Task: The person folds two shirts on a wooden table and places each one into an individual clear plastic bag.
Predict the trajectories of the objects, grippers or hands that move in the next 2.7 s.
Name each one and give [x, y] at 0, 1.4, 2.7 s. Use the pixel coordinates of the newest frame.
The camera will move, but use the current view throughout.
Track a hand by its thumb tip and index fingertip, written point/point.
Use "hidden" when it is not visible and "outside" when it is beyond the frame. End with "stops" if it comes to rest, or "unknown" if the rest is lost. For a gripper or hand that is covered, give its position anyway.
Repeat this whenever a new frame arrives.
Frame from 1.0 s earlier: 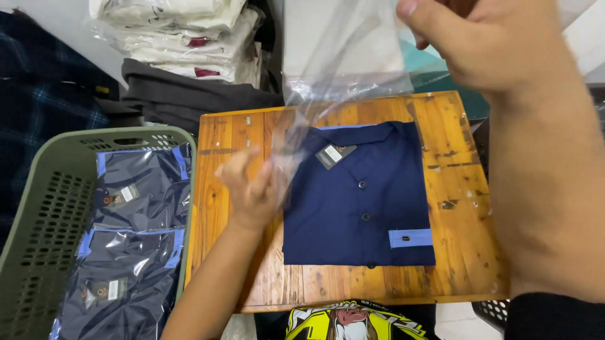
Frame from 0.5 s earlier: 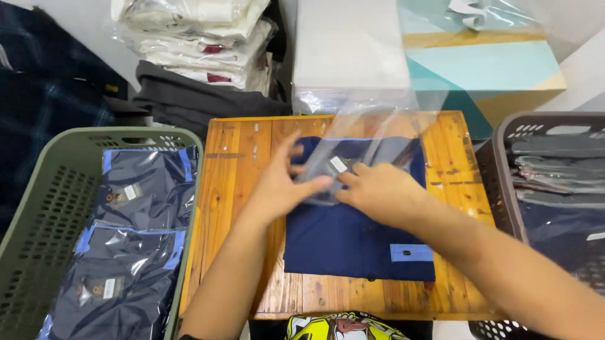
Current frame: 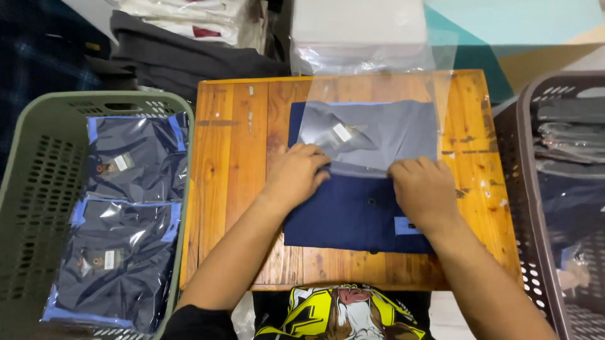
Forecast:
clear plastic bag: [374, 109] [357, 62] [313, 73]
folded navy shirt with light blue trim: [362, 181] [362, 181] [358, 202]
left hand: [328, 180]/[328, 164] [305, 113]/[303, 112] [286, 132]/[293, 130]
right hand: [398, 176]/[395, 174] [408, 132]/[419, 132] [305, 163]/[311, 145]

